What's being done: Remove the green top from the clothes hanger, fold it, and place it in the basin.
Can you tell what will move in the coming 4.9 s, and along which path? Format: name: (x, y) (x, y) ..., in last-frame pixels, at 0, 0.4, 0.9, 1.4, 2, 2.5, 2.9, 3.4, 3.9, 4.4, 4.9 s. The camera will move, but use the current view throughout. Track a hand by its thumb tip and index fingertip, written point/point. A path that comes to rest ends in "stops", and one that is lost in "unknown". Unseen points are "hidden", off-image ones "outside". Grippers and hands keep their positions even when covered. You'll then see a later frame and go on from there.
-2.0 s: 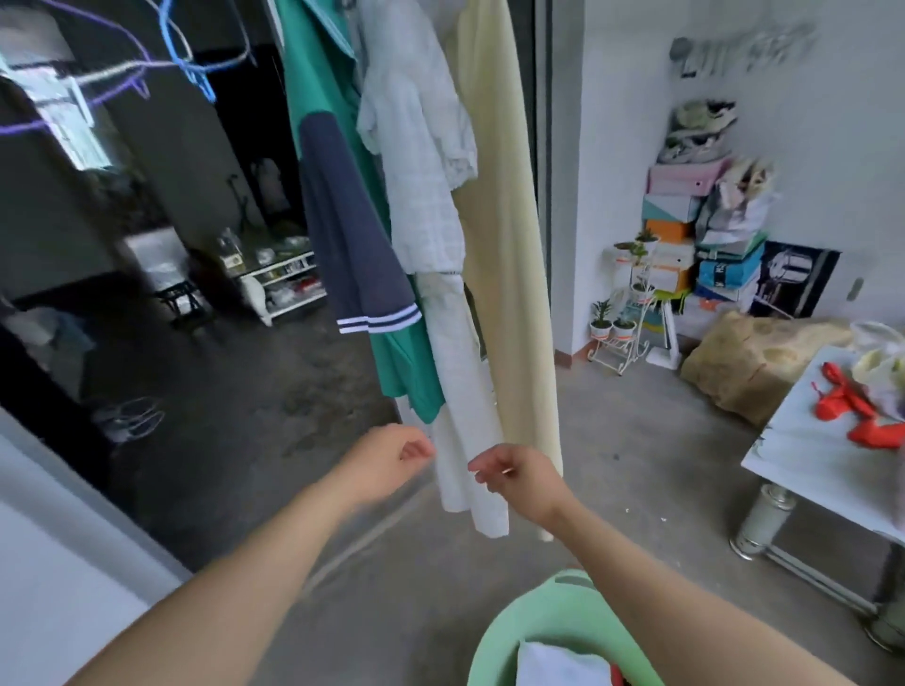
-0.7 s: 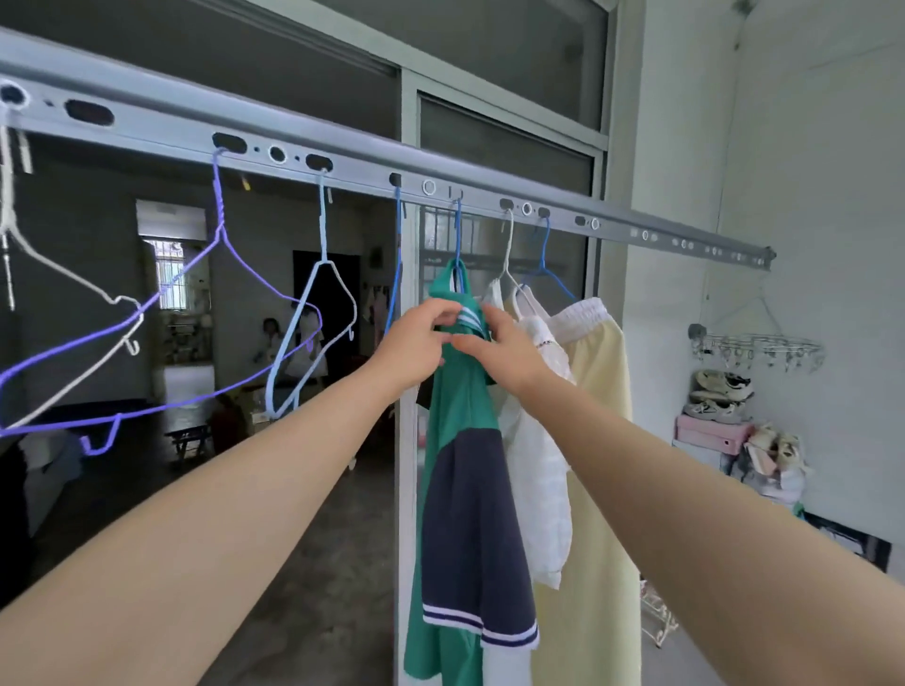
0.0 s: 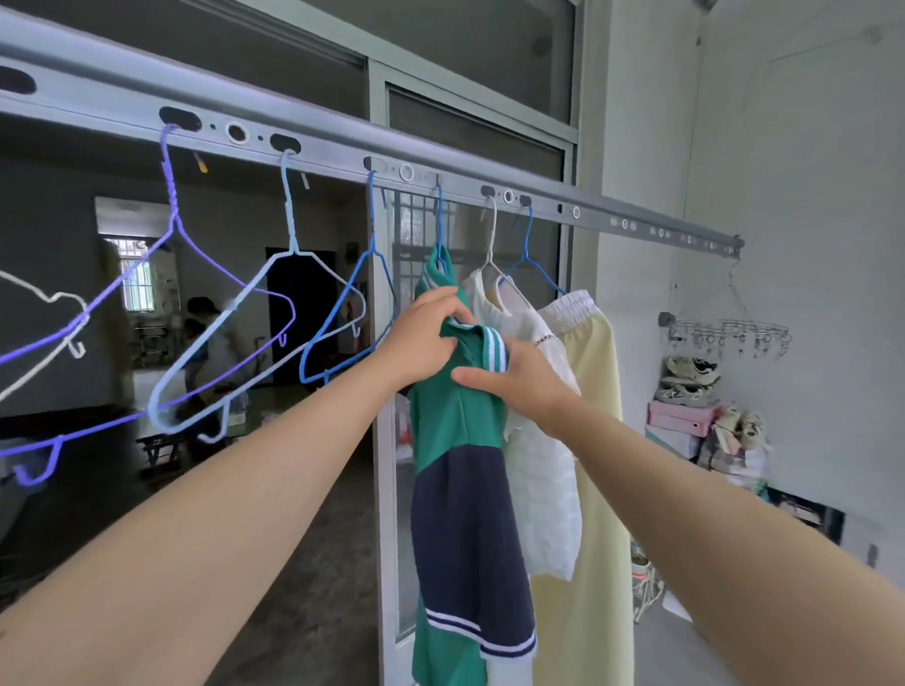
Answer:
green polo top with navy sleeves: (464, 481) (489, 487) (477, 491) (449, 488) (437, 485) (442, 493) (429, 543) outside outside outside outside
blue wire hanger: (440, 252) (440, 252) (440, 252) (458, 282) (487, 287) (482, 289) (521, 285) (469, 356) stops
left hand: (445, 337)/(470, 321) (480, 343)/(514, 316) (475, 343)/(497, 334) (478, 365)/(478, 358) (420, 379)/(455, 357) (428, 357)/(455, 339) (430, 381)/(457, 376) (494, 500)/(509, 505) (532, 538)/(539, 553) (438, 618)/(452, 623) (550, 661)/(525, 614)
right hand: (452, 373)/(461, 359) (492, 364)/(509, 334) (521, 356)/(517, 314) (485, 346)/(486, 357) (525, 329)/(529, 310) (503, 299)/(479, 314) (559, 291)/(558, 289) (535, 539)/(512, 507) (553, 671)/(545, 651) (586, 575)/(588, 600) (573, 547)/(575, 576)

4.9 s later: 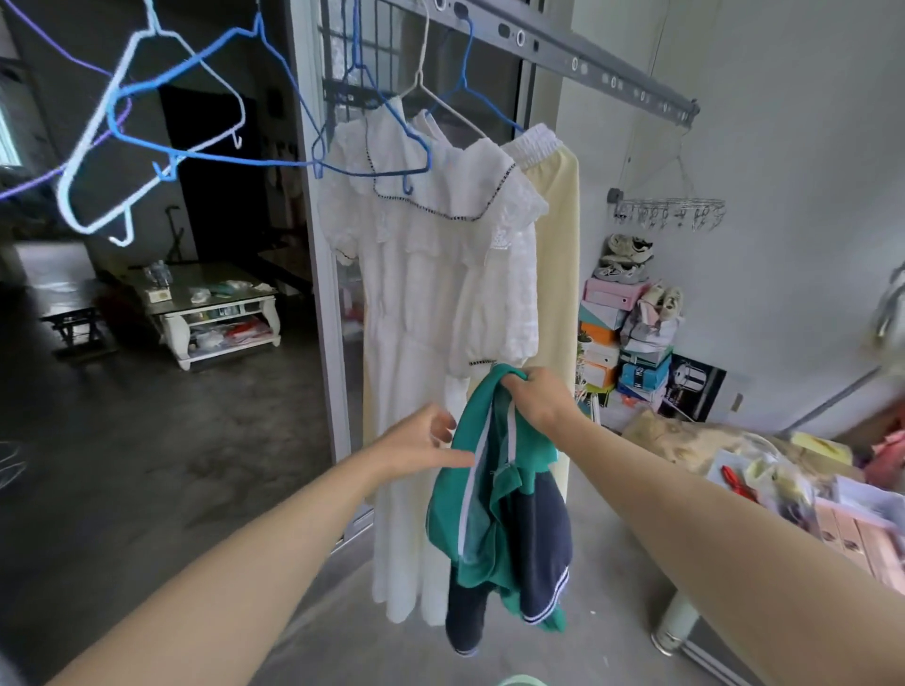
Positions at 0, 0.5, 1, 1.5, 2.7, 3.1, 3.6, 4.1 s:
green polo top with navy sleeves: (498, 509) (487, 535) (487, 534) (470, 560) (457, 570) (454, 551) (468, 533) (482, 551)
left hand: (479, 460)/(459, 432) (468, 485)/(470, 484) (427, 425)/(430, 440) (399, 438)/(398, 433) (352, 438)/(366, 444) (369, 440)/(395, 439) (407, 464)/(409, 445) (422, 433)/(420, 436)
right hand: (505, 375)/(505, 399) (526, 403)/(531, 433) (549, 404)/(572, 448) (533, 445)/(547, 457) (566, 474)/(560, 481) (563, 454)/(554, 452) (553, 465)/(546, 448) (553, 440)/(571, 445)

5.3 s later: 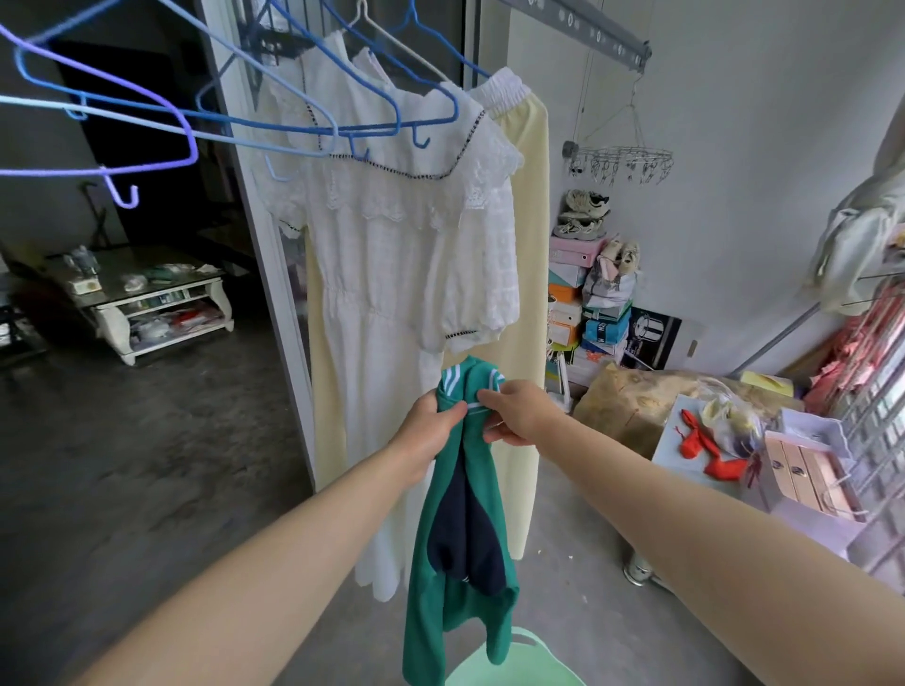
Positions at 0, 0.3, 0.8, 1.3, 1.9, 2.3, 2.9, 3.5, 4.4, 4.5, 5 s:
green polo top with navy sleeves: (464, 523) (460, 533) (458, 512) (451, 523) (451, 512) (477, 545) (463, 530) (455, 556) (480, 508) (478, 503) (477, 512)
left hand: (462, 402)/(474, 393) (459, 396)/(471, 382) (437, 426)/(459, 380) (428, 425)/(451, 378) (420, 364)/(428, 338) (428, 391)/(458, 426) (426, 475)/(436, 437) (416, 456)/(416, 458) (389, 373)/(412, 382) (371, 373)/(415, 396) (440, 449)/(433, 424)
right hand: (480, 391)/(486, 407) (471, 391)/(475, 406) (480, 384)/(490, 395) (502, 391)/(485, 392) (473, 466)/(462, 448) (493, 400)/(483, 410) (505, 419)/(527, 397) (506, 467)/(507, 447) (525, 434)/(507, 453) (525, 418)/(503, 436) (516, 443)/(508, 443)

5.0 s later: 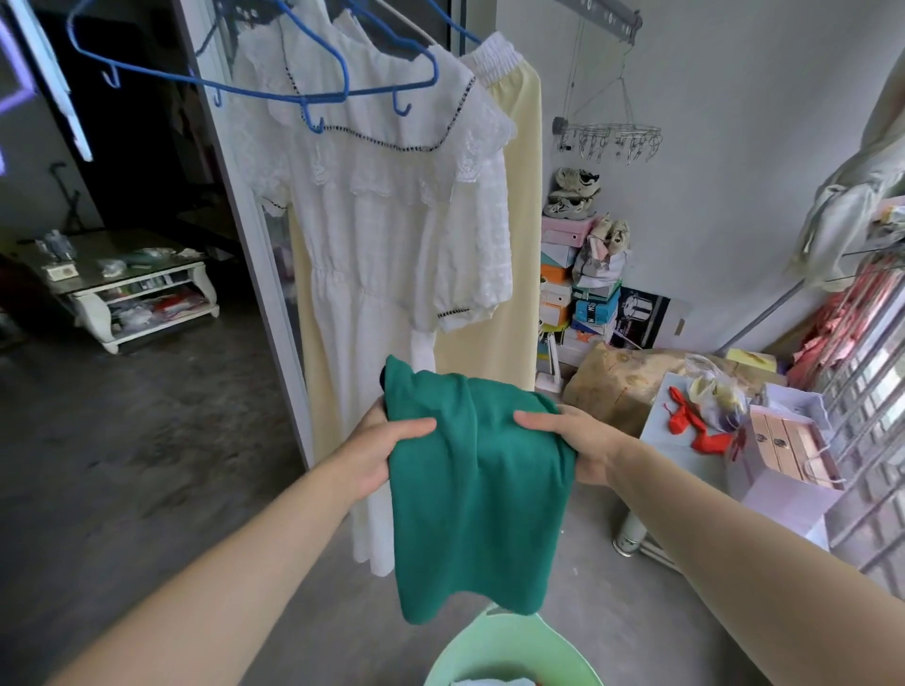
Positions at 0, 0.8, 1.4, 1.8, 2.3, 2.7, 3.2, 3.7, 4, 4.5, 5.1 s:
green polo top with navy sleeves: (474, 488) (475, 498) (469, 475) (482, 518) (511, 532) (468, 492) (482, 453) (498, 464) (519, 448) (545, 415) (545, 404)
left hand: (436, 427)/(428, 402) (423, 416)/(426, 390) (390, 444)/(425, 409) (450, 450)/(439, 406) (471, 498)/(478, 475) (463, 453)/(453, 444) (492, 436)/(493, 422) (482, 423)/(488, 439) (440, 418)/(468, 440) (549, 513)/(542, 484) (506, 485)/(523, 518)
right hand: (512, 418)/(503, 420) (517, 436)/(505, 396) (528, 427)/(523, 411) (497, 428)/(500, 420) (528, 416)/(512, 408) (542, 446)/(541, 443) (533, 409)/(505, 443) (537, 420)/(506, 424) (565, 402)/(539, 405) (585, 379)/(569, 380) (596, 386)/(567, 384)

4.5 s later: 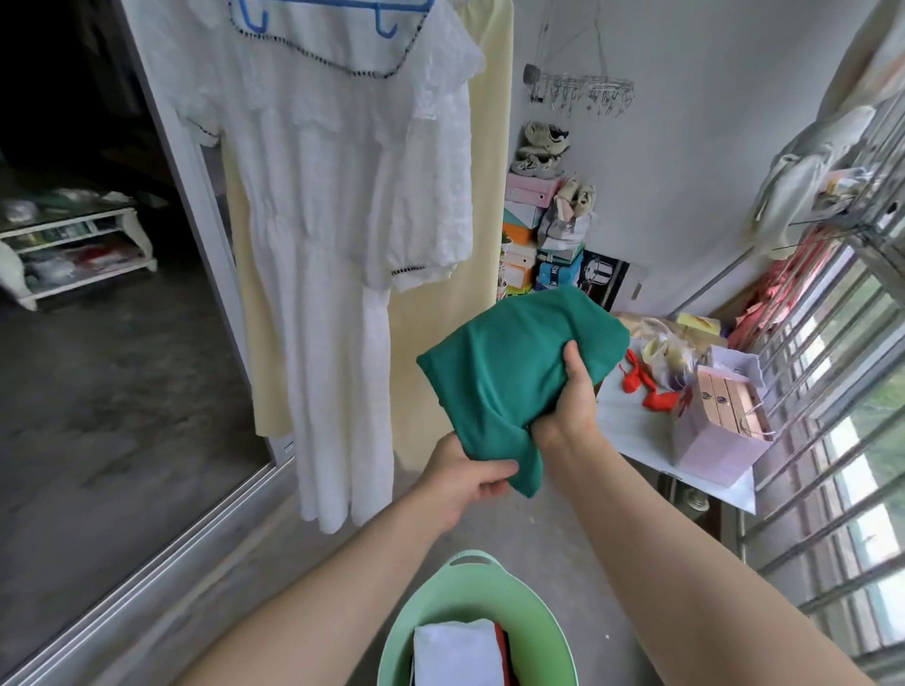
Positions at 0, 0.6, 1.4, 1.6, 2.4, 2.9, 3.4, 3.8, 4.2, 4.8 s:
green polo top with navy sleeves: (516, 375) (514, 364) (541, 421) (543, 460) (496, 613) (470, 643) stops
left hand: (519, 473)/(512, 444) (475, 445)/(492, 477) (452, 389)/(505, 409) (508, 472)/(503, 462) (446, 644)/(456, 613) (426, 665)/(433, 648) (408, 646)/(415, 653) (434, 631)/(437, 651) (429, 646)/(431, 649) outside/(452, 628)
right hand: (559, 338)/(541, 340) (570, 346)/(539, 343) (588, 421)/(567, 407) (579, 462)/(556, 446) (530, 618)/(535, 632) (507, 659)/(508, 649) (497, 656)/(495, 644) (491, 676)/(496, 647) (504, 666)/(491, 608) outside/(479, 621)

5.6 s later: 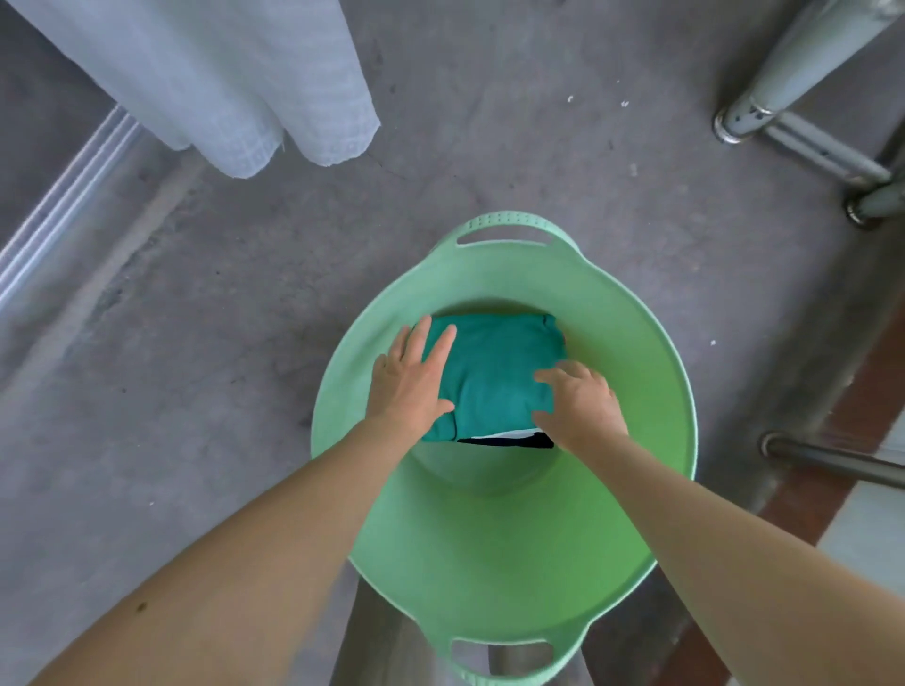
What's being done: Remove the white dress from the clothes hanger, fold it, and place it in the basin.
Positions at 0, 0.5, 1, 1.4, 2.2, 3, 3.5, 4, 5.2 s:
left hand: (452, 400)/(446, 320) (371, 324)/(378, 303) unknown
right hand: (543, 410)/(538, 366) (541, 364)/(502, 337) unknown

